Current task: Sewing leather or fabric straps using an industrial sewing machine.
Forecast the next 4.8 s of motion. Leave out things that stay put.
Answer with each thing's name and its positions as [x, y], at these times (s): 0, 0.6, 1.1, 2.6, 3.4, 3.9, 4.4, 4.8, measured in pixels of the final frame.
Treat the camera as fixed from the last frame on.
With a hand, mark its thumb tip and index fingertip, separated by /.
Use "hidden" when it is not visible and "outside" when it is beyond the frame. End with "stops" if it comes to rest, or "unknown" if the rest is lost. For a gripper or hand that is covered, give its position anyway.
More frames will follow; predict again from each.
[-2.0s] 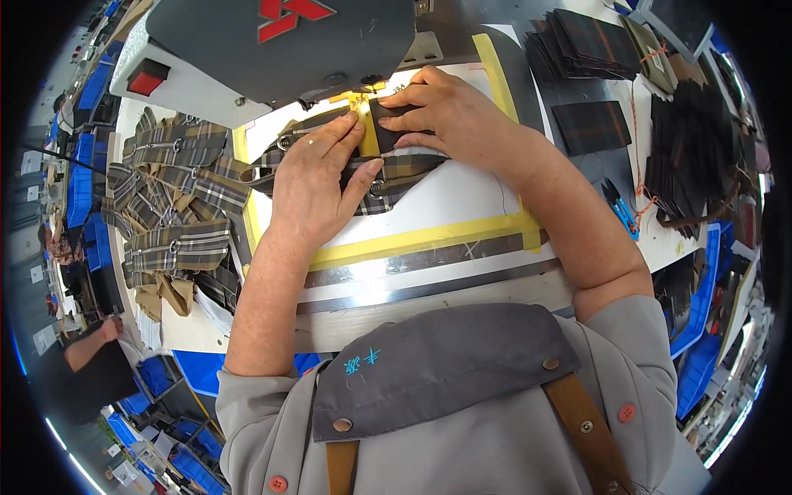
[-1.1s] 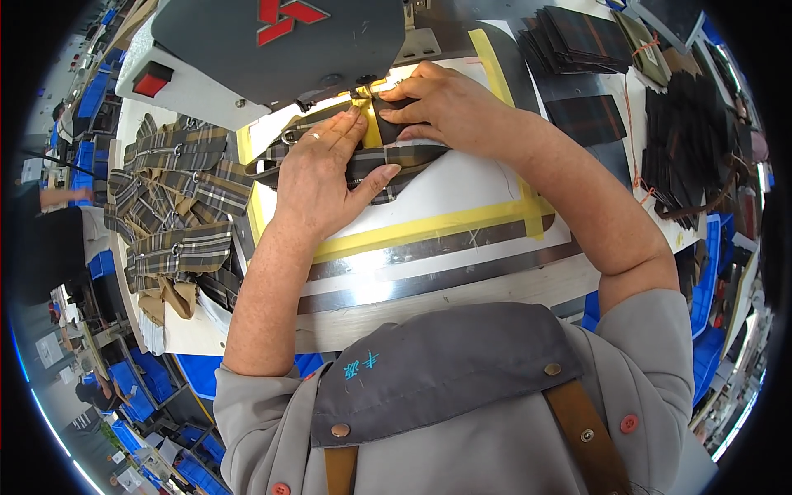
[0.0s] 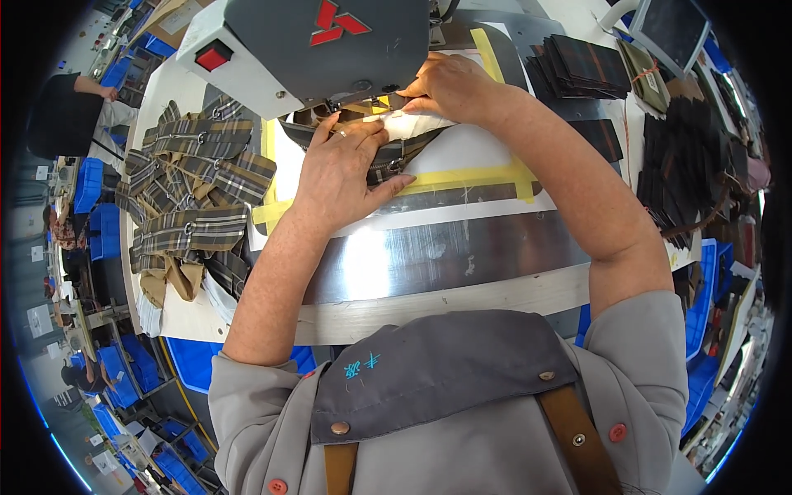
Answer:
plaid strap with metal rings: [391, 156] [384, 187] [377, 197] [704, 323] [708, 286] [695, 282] hidden hidden
plaid strap with metal rings: [189, 230] [189, 230] [189, 230] [189, 230] [189, 230] [189, 230] [189, 230] [208, 219]
left hand: [407, 176]/[380, 134] [353, 153]/[326, 124] [329, 165]/[333, 148] [408, 240]/[410, 207] [374, 225]/[372, 200] [369, 228]/[369, 206] [259, 211]/[249, 191] [228, 235]/[203, 196]
right hand: [408, 113]/[402, 94] [429, 152]/[408, 122] [439, 175]/[415, 132] [704, 335]/[723, 325] [752, 326]/[757, 321] [679, 283]/[693, 288] [532, 220]/[526, 200] [512, 225]/[504, 209]

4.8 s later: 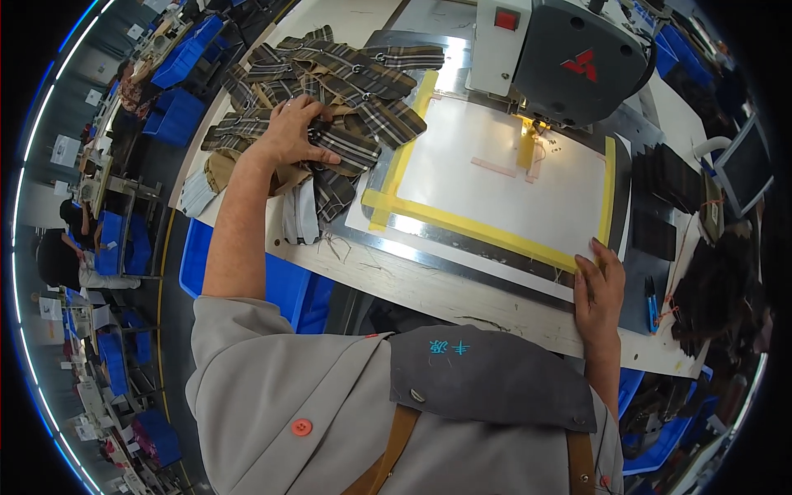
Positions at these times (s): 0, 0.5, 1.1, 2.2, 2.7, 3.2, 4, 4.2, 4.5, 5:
plaid strap with metal rings: [324, 140] [369, 102] [481, 143] [453, 109] [464, 112] [464, 115] [477, 113] [474, 113] [463, 114] [461, 113]
left hand: [335, 164]/[329, 118] [354, 105]/[345, 100] [471, 141]/[460, 135] [487, 139]/[474, 125] [493, 170]/[506, 150] [493, 170]/[504, 145] unknown
right hand: [581, 276]/[581, 261] [573, 264]/[571, 249] [543, 174]/[545, 153] [523, 186]/[525, 171] [525, 188]/[526, 175] [526, 186]/[528, 173] [528, 190]/[530, 172] [530, 192]/[529, 176] stops

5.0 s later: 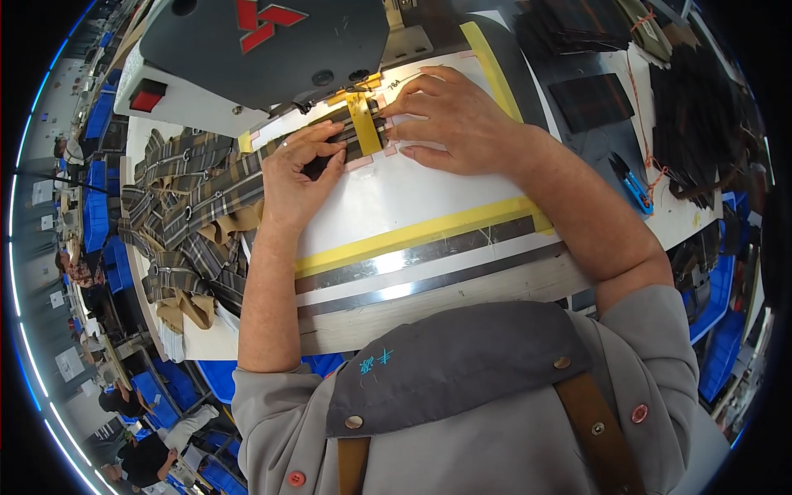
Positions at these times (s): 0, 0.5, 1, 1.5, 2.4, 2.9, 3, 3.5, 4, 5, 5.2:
plaid strap with metal rings: [235, 187] [237, 187] [246, 182] [257, 171] [243, 181] [246, 178] [246, 180] [247, 182] [246, 181] [242, 179] [242, 173]
dark striped fabric panel: [592, 101] [592, 101] [592, 101] [584, 101] [422, 114] [415, 112] [412, 108] [409, 112] [410, 110] [407, 105] [407, 95]
left hand: [337, 156]/[339, 145] [342, 158]/[343, 134] [359, 133]/[344, 107] [368, 92]/[354, 99] [352, 145]/[347, 121] [388, 166]/[382, 126] [387, 167]/[381, 127] [385, 167]/[376, 131] [389, 168]/[381, 132] [397, 165]/[382, 126] [394, 160]/[379, 121]
right hand: [406, 153]/[400, 138] [406, 151]/[400, 138] [480, 103]/[481, 88] [583, 112]/[588, 79] [403, 94]/[410, 81] [396, 102]/[394, 84] [397, 122]/[384, 96] [402, 142]/[385, 105] [399, 139]/[382, 100] [398, 133]/[388, 98] [394, 124]/[384, 89]

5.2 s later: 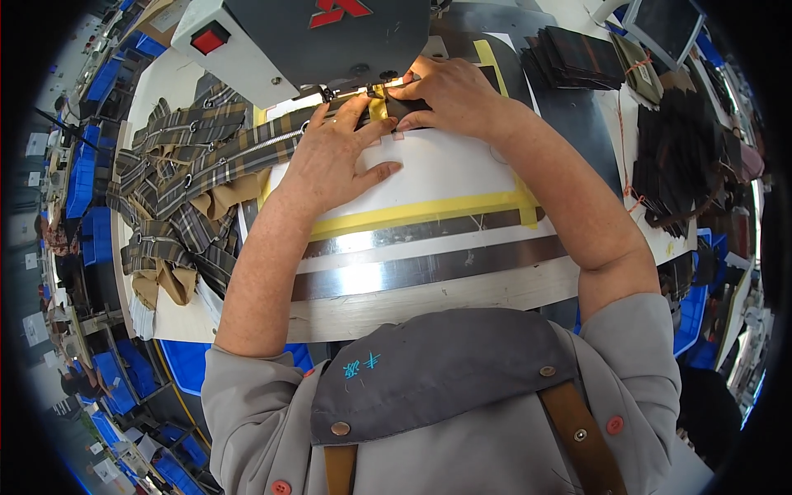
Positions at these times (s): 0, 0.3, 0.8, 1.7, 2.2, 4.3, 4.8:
plaid strap with metal rings: [250, 150] [253, 138] [255, 122] [272, 127] [188, 149] [301, 177] [291, 157]
dark striped fabric panel: [416, 105] [412, 93] [417, 80] [432, 106] hidden hidden hidden
left hand: [396, 162]/[387, 124] [383, 162]/[372, 118] [376, 150]/[361, 109] [356, 138]/[338, 116] [241, 220]/[230, 165] [281, 160]/[254, 169] [296, 134]/[269, 149]
right hand: [400, 129]/[396, 97] [397, 116]/[397, 83] [397, 103]/[399, 75] [434, 118]/[420, 81] [463, 155]/[443, 113] [441, 105]/[442, 90] [401, 164]/[390, 139]

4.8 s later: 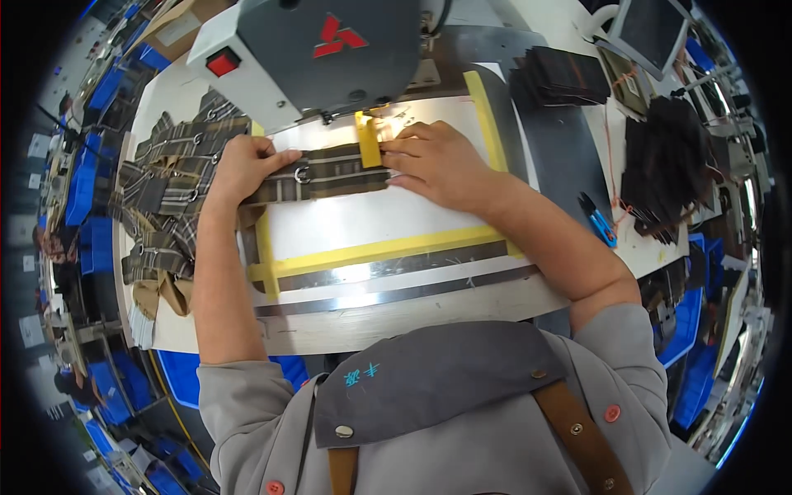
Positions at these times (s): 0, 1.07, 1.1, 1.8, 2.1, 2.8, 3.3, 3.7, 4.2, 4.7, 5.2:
plaid strap with metal rings: [291, 177] [228, 180] [230, 180] [242, 169] [242, 174] [243, 172] [245, 172] [247, 171] [243, 175] stops
left hand: [296, 155]/[270, 169] [315, 150]/[311, 138] [326, 156]/[323, 141] [353, 174]/[352, 138] [350, 176]/[348, 141] [352, 170]/[348, 136] [350, 173]/[347, 138] [354, 174]/[349, 137] [345, 169]/[345, 140] [341, 162]/[342, 147] [340, 160]/[342, 149]

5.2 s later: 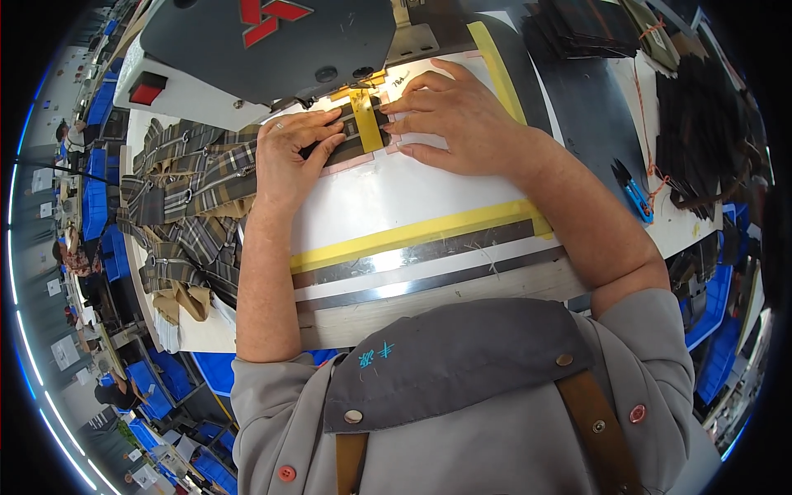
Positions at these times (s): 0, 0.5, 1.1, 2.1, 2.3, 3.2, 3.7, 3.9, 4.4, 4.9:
plaid strap with metal rings: [229, 177] [211, 191] [253, 165] [244, 163] [267, 196] [288, 152] [300, 145] [291, 149] [288, 160] [349, 191]
dark striped fabric panel: hidden hidden hidden [401, 177] [413, 144] [452, 101] [422, 103] [417, 113] [426, 114] [409, 114]
left hand: [337, 138]/[338, 126] [312, 150]/[300, 124] [230, 207]/[202, 173] [184, 200]/[212, 153] [220, 216]/[253, 170] [381, 208]/[377, 167] [354, 177]/[366, 163] [368, 199]/[367, 189] [373, 113]/[382, 90] [347, 143]/[351, 128]
right hand: [408, 150]/[397, 132] [409, 147]/[395, 132] [407, 149]/[400, 136] [406, 216]/[350, 186] [427, 121]/[384, 104] [437, 98]/[433, 74] [417, 134]/[406, 102] [416, 142]/[401, 111] [425, 141]/[414, 110] [411, 142]/[399, 114]

